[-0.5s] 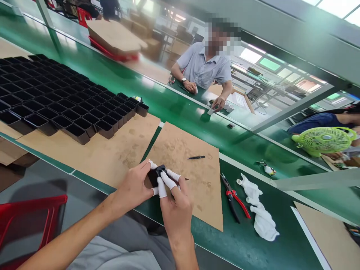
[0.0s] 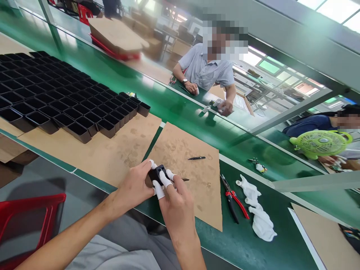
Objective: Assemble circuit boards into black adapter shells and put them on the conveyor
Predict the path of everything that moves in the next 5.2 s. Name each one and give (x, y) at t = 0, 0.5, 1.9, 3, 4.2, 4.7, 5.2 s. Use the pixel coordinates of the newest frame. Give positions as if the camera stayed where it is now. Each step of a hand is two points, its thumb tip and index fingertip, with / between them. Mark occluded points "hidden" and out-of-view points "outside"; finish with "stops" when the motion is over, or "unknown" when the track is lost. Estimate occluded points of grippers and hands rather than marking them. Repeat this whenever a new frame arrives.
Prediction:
black adapter shell with circuit board: (156, 176) (155, 179) (166, 176) (186, 180) (157, 179) (153, 190) (160, 191)
left hand: (151, 182)/(152, 177) (147, 188)/(151, 180) (136, 171)/(132, 165) (137, 177)/(132, 169) (143, 192)/(147, 170) (150, 199)/(144, 175) (163, 200)/(155, 177)
right hand: (163, 182)/(159, 189) (165, 189)/(157, 195) (171, 178)/(172, 173) (191, 184)/(185, 179) (154, 185)/(153, 168) (149, 203)/(166, 197) (157, 208)/(170, 196)

